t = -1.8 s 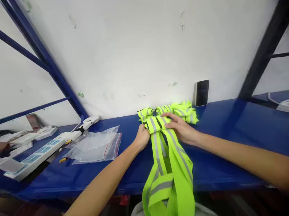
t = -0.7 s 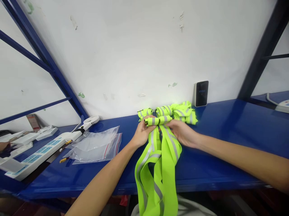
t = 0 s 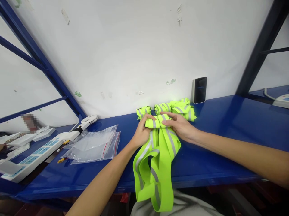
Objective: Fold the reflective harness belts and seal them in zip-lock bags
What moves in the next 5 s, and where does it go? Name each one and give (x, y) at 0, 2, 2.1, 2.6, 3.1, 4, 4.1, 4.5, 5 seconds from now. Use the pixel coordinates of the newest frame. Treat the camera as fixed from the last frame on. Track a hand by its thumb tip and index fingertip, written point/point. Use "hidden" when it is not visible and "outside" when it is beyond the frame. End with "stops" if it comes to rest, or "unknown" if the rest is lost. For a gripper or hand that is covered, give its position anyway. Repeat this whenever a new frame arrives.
neon yellow reflective harness belt: (157, 150) (155, 137) (155, 137) (154, 135) (156, 134) (154, 127) (154, 127) (156, 122) (158, 122)
left hand: (154, 125)/(155, 120) (156, 121)/(154, 114) (156, 121)/(155, 115) (150, 116)/(156, 116) (154, 122)/(151, 112) (144, 119)/(147, 112) (144, 117)/(147, 116) (151, 120)/(148, 118) (158, 124)/(152, 114)
right hand: (161, 121)/(159, 112) (159, 125)/(157, 115) (159, 125)/(156, 116) (161, 127)/(158, 119) (169, 115)/(162, 109) (160, 122)/(160, 112) (161, 121)/(161, 110) (164, 117)/(164, 104) (165, 115)/(164, 113)

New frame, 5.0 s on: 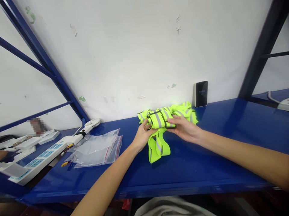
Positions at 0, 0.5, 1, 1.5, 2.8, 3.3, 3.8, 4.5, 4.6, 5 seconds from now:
neon yellow reflective harness belt: (160, 126) (160, 126) (158, 125) (158, 127) (160, 131) (160, 129) (157, 130) (160, 128) (160, 133) (159, 142)
left hand: (159, 128)/(154, 118) (159, 129)/(158, 120) (160, 129)/(162, 127) (159, 131)/(160, 127) (163, 132)/(158, 119) (164, 132)/(147, 115) (160, 133)/(148, 120) (152, 123)/(147, 113) (153, 125)/(151, 116) (157, 128)/(155, 134)
right hand: (166, 120)/(165, 117) (165, 120)/(165, 114) (164, 121)/(164, 114) (163, 124)/(161, 120) (165, 130)/(156, 121) (169, 128)/(156, 123) (169, 130)/(154, 127) (160, 129)/(160, 123) (158, 135)/(159, 130) (159, 141)/(162, 140)

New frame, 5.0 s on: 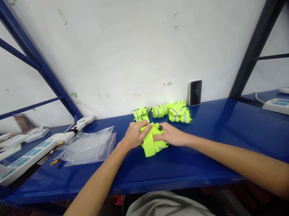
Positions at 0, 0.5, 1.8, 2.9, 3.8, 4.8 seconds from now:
neon yellow reflective harness belt: (153, 139) (152, 137) (156, 137) (154, 131) (160, 124) (162, 131)
clear zip-lock bag: (89, 145) (89, 145) (89, 145) (95, 139) (129, 127) (132, 136)
left hand: (151, 126)/(149, 132) (149, 121)/(144, 131) (156, 129)/(157, 125) (121, 131)/(119, 111) (153, 134)/(151, 112) (162, 148)/(157, 118)
right hand: (153, 139)/(155, 138) (150, 142)/(156, 135) (157, 145)/(148, 132) (154, 132)/(154, 122) (160, 120)/(159, 114) (158, 127)/(157, 124)

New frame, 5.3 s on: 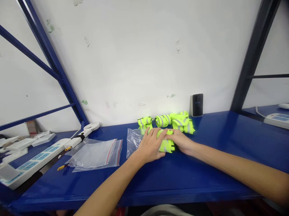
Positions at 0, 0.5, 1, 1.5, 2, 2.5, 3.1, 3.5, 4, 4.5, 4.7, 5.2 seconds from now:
neon yellow reflective harness belt: (165, 141) (165, 141) (152, 135) (139, 139) (142, 141) (147, 144) (152, 154) (163, 157) (167, 168) stops
clear zip-lock bag: (140, 143) (140, 141) (146, 139) (144, 140) (150, 140) (153, 141) (153, 150) (162, 154) (167, 165) stops
left hand: (164, 152)/(168, 131) (162, 151)/(166, 132) (165, 144)/(171, 131) (165, 148)/(177, 140) (155, 129)/(158, 122) (146, 127)/(148, 131) (154, 131)/(154, 132) (154, 135)/(155, 133) (161, 136)/(160, 138) (159, 135)/(159, 138) (159, 135)/(159, 138) (160, 137)/(160, 137)
right hand: (162, 138)/(161, 135) (166, 138)/(165, 133) (164, 140)/(162, 138) (167, 156)/(166, 160) (159, 149)/(153, 148) (162, 139)/(172, 143) (163, 133)/(166, 133) (165, 140)/(164, 138) (163, 138)/(164, 142) (162, 137)/(162, 139) stops

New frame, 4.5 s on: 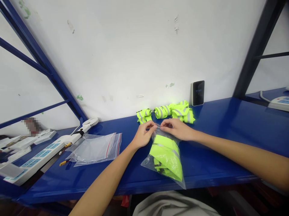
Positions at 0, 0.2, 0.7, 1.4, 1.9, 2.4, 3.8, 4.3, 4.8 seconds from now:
neon yellow reflective harness belt: (166, 156) (166, 156) (165, 157) (166, 156) (167, 157) (162, 153) (163, 158) (161, 149) (156, 147)
clear zip-lock bag: (165, 154) (165, 154) (165, 155) (165, 155) (166, 156) (161, 152) (162, 157) (160, 146) (156, 143)
left hand: (157, 127)/(157, 129) (157, 127)/(158, 129) (158, 129)/(159, 129) (158, 129)/(159, 130) (159, 129)/(160, 129) (158, 128)/(158, 129) (159, 131)/(158, 132) (150, 122)/(148, 125) (144, 120)/(143, 122)
right hand: (161, 128)/(161, 131) (160, 128)/(160, 130) (160, 129)/(160, 130) (161, 128)/(160, 130) (161, 130)/(161, 131) (161, 129)/(160, 132) (160, 132)/(161, 135) (164, 125)/(165, 128) (165, 124)/(173, 126)

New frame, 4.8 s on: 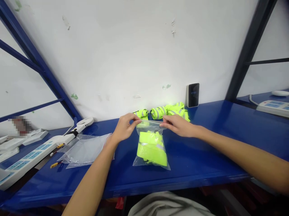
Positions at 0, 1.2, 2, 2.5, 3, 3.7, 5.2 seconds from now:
neon yellow reflective harness belt: (152, 148) (139, 142) (107, 119) stops
clear zip-lock bag: (151, 144) (143, 143) (109, 119) stops
neon yellow reflective harness belt: (142, 114) (142, 114) (136, 127) (153, 146) (159, 150) (161, 152) (170, 160)
left hand: (140, 121)/(139, 123) (121, 143)/(131, 133) (103, 122)/(106, 121) unknown
right hand: (160, 125)/(168, 127) (154, 120)/(160, 127) (128, 121)/(128, 121) (158, 138)/(143, 132) (159, 138)/(149, 131) (161, 120)/(157, 122) (160, 117)/(158, 115)

